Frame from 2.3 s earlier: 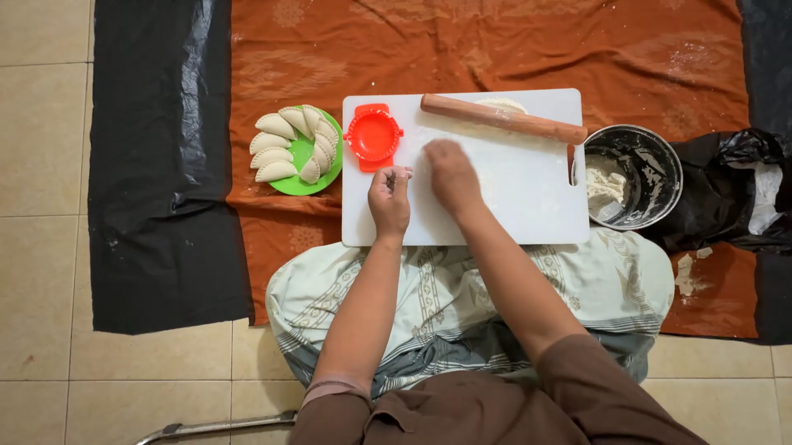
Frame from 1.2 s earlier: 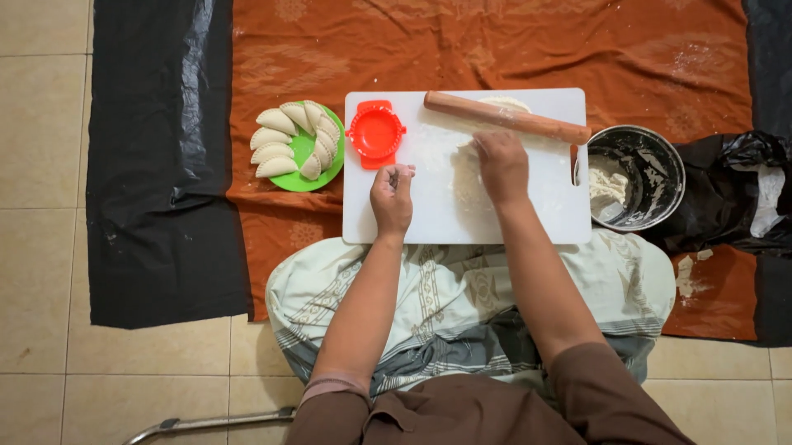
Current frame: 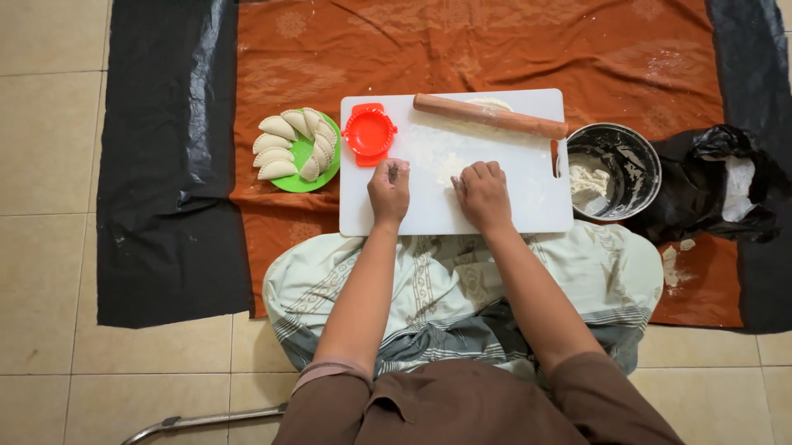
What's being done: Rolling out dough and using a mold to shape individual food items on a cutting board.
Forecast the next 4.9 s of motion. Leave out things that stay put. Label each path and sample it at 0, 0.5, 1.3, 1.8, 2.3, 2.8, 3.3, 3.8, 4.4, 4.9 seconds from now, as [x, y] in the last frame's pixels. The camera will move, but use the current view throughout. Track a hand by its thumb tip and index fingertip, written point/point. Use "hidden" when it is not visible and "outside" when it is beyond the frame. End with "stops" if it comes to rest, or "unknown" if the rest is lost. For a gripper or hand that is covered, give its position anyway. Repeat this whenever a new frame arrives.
small white dough ball: hidden hidden hidden [471, 179] [491, 179] [476, 178] hidden hidden hidden [549, 184]
left hand: [403, 165]/[406, 169] [399, 171]/[400, 178] [404, 171]/[404, 175] [400, 165]/[397, 167] [401, 172]/[401, 173] [440, 181]/[434, 164] [471, 157]/[466, 187] [414, 153]/[442, 169] [374, 178]/[354, 180] [370, 177]/[345, 164]
right hand: [454, 177]/[465, 184] [450, 180]/[464, 195] [455, 181]/[470, 195] [463, 172]/[473, 189] [477, 166]/[481, 186] [497, 164]/[493, 148] [499, 183]/[489, 166] [450, 203]/[453, 189] [575, 158]/[552, 184] [523, 168]/[531, 186]

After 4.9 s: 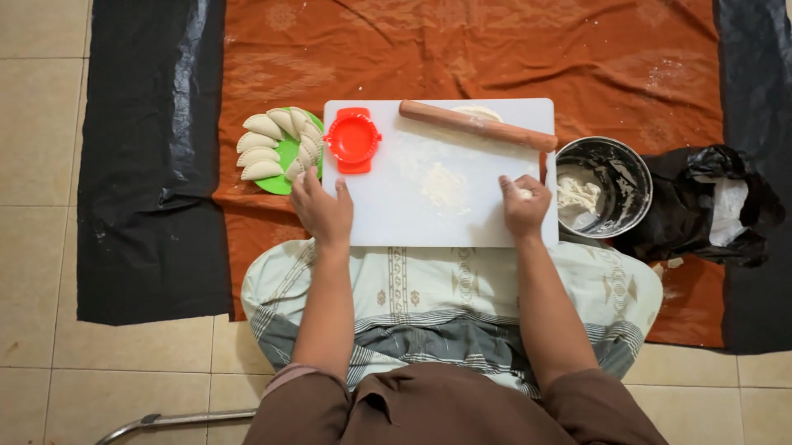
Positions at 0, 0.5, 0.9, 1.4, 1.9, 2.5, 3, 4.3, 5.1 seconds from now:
small white dough ball: [525, 194] [425, 194] [438, 211] [529, 195] [416, 191] hidden hidden [377, 188] [391, 200]
left hand: [342, 181]/[317, 168] [415, 171]/[428, 186] [414, 174]/[438, 180] [361, 179]/[340, 167] [407, 175]/[419, 186] [404, 185]/[430, 184] [428, 192]/[428, 182] [397, 175]/[382, 182] [387, 171]/[392, 183]
right hand: [500, 177]/[507, 195] [488, 212]/[442, 193] [450, 205]/[431, 189] [516, 176]/[522, 188] [474, 214]/[444, 180] [445, 200]/[443, 206] [471, 218]/[454, 184] [537, 169]/[565, 154] [539, 166]/[563, 155]

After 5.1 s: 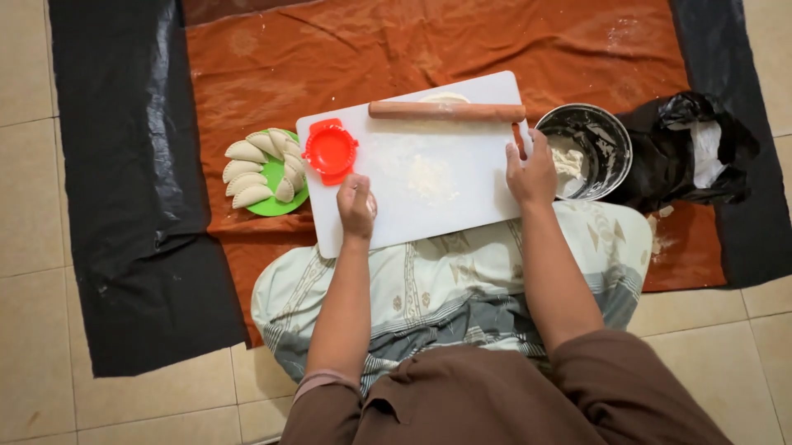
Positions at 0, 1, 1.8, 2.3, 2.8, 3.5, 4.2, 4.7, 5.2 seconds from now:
small white dough ball: [370, 204] hidden hidden hidden [477, 206] [418, 206] [472, 206] [422, 218] hidden
left hand: [361, 177]/[368, 188] [406, 183]/[417, 180] [397, 178]/[411, 185] [424, 185]/[419, 184] [429, 195]/[441, 190] [393, 179]/[418, 198] [425, 203]/[438, 188] [408, 193]/[425, 217] [411, 195]/[427, 179]
right hand: [507, 147]/[529, 133] [446, 192]/[436, 201] [477, 207]/[436, 173] [450, 203]/[426, 197] [454, 199]/[474, 200] [464, 207]/[438, 178] [464, 192]/[463, 186] [458, 221]/[436, 203] [453, 190]/[447, 200]

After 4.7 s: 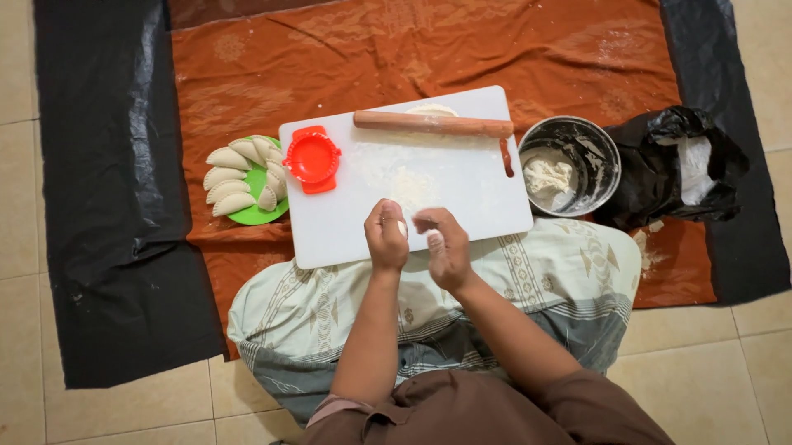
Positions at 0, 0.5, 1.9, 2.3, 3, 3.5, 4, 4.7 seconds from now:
small white dough ball: [401, 227] hidden hidden [445, 214] [391, 227] [444, 217] stops
left hand: [386, 203]/[404, 227] [388, 205]/[407, 187] [373, 200]/[392, 195] [398, 210]/[413, 198] [357, 205]/[395, 212] [395, 207]/[407, 199] [374, 194]/[389, 209] [398, 208]/[414, 196]
right hand: [435, 233]/[414, 213] [431, 200]/[427, 210] [414, 220]/[403, 216] [427, 205]/[434, 195] [415, 248]/[393, 213] [440, 209]/[440, 217] [450, 226]/[405, 199] [424, 210]/[439, 194]

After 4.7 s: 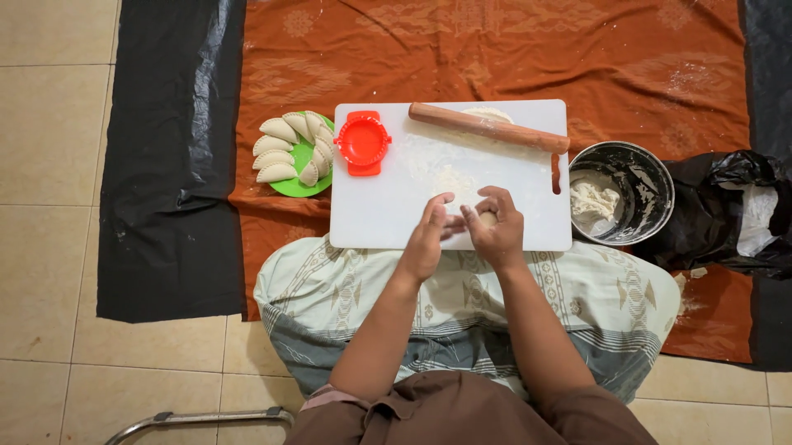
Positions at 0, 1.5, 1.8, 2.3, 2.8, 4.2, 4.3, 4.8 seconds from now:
small white dough ball: [488, 219] [490, 221] [474, 205] [440, 228] [485, 212] hidden hidden [466, 211]
left hand: [440, 201]/[456, 193] [451, 210]/[467, 204] [469, 217]/[470, 196] [433, 197]/[444, 220] [456, 200]/[477, 194] [446, 195]/[447, 194] [443, 196]/[449, 195] [474, 213]/[471, 190]
right hand: [462, 208]/[481, 194] [467, 208]/[482, 215] [507, 207]/[487, 185] [471, 246]/[456, 209] [478, 207]/[477, 198] [481, 228]/[457, 208] [482, 240]/[457, 224] [498, 221]/[481, 184]

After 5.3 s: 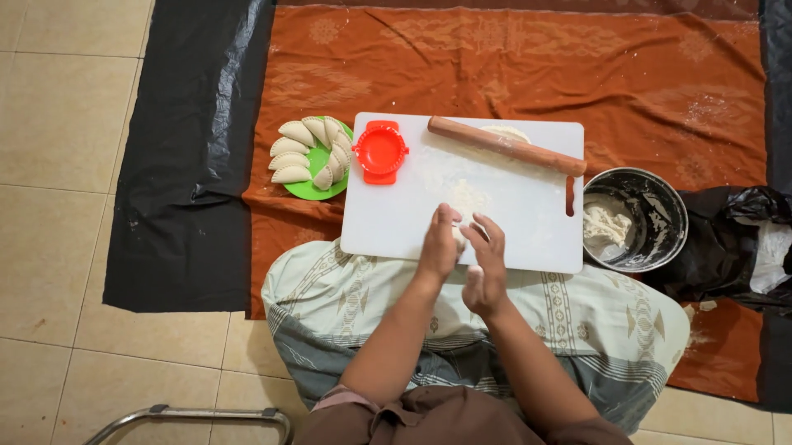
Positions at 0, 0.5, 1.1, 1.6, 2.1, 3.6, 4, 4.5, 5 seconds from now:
small white dough ball: [457, 236] [504, 246] [427, 228] [470, 237] [511, 246] [526, 239] [473, 236] [457, 243] hidden
left hand: [442, 206]/[461, 221] [462, 220]/[469, 215] [440, 205]/[440, 233] [461, 215]/[462, 208] [471, 244]/[478, 225] [463, 225]/[477, 222] [485, 235]/[478, 213] [439, 215]/[465, 234] [439, 212]/[467, 218]
right hand: [474, 270]/[459, 225] [481, 233]/[497, 229] [515, 247]/[473, 226] [472, 247]/[458, 228] [495, 230]/[500, 233] [510, 219]/[523, 228] [501, 242]/[495, 213] [479, 279]/[462, 232] [482, 256]/[467, 243]

